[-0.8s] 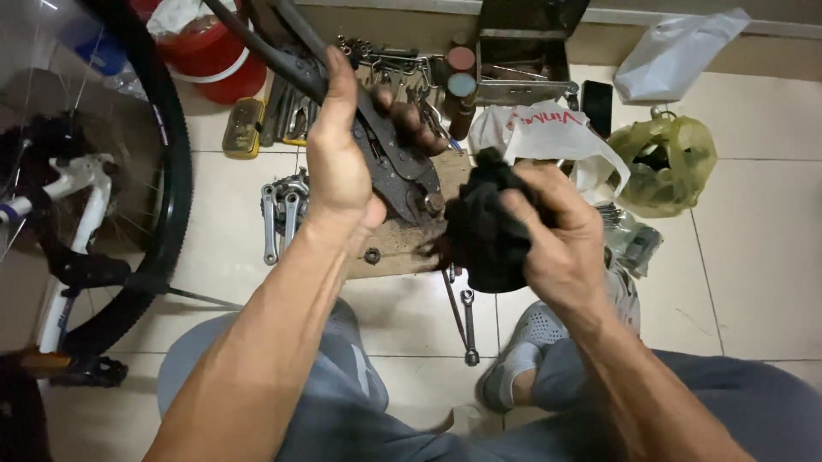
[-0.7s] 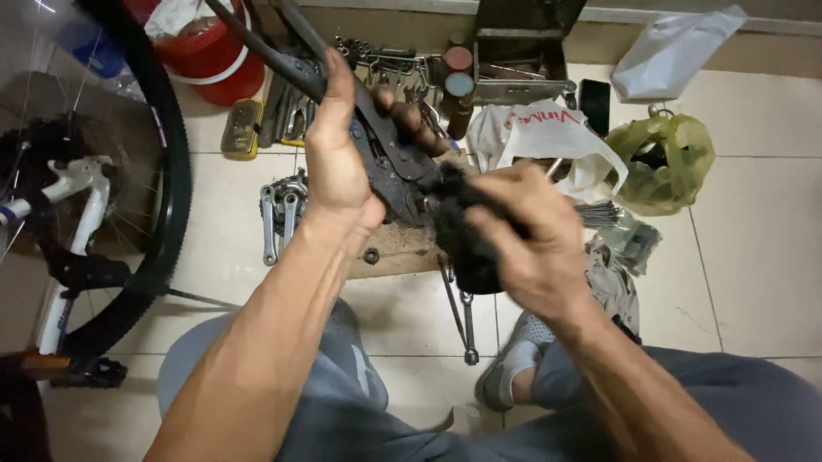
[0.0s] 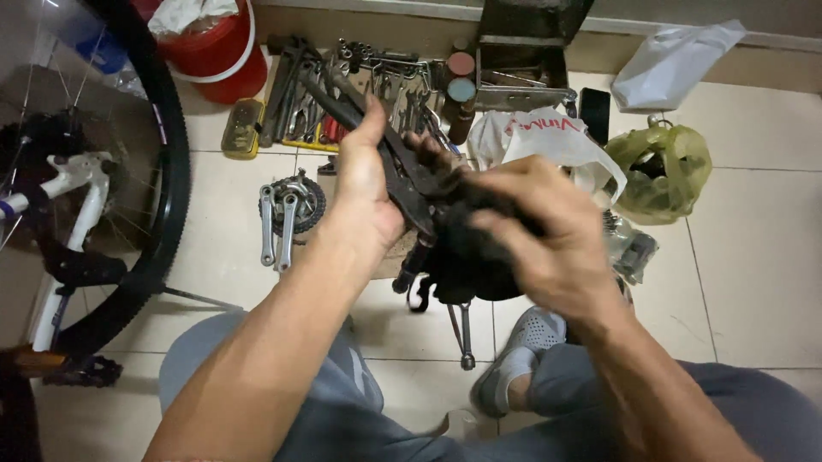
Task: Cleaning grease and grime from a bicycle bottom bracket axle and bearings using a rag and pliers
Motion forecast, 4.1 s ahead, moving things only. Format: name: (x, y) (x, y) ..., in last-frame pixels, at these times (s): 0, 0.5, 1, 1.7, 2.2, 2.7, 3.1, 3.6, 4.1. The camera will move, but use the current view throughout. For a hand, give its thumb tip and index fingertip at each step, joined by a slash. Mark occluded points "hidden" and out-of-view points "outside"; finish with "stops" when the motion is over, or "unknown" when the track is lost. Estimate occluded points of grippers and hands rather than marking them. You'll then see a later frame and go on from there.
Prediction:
dark metal locking pliers: (383, 151) (364, 146) (387, 166) (351, 116) (364, 145) (458, 200) (471, 262) (477, 256) (489, 244)
black rag: (473, 246) (465, 265) (530, 186) (503, 200) (515, 207) (511, 217) (576, 199) (580, 202) (591, 180)
bottom bracket axle: (415, 259) (407, 252) (414, 259) hidden hidden hidden (504, 158) (484, 164) (485, 128)
left hand: (376, 95)/(409, 136) (363, 104)/(399, 145) (361, 112)/(399, 147) (375, 93)/(419, 132) (446, 164)/(449, 137) (534, 226)/(510, 172) (501, 252)/(506, 167) (518, 270)/(503, 172) (515, 261)/(510, 161)
right hand: (476, 215)/(473, 183) (452, 210)/(455, 206) (564, 157)/(528, 142) (524, 185)/(520, 166) (536, 191)/(508, 173) (512, 209)/(526, 192) (578, 202)/(603, 173) (588, 183)/(597, 170) (588, 198)/(605, 189)

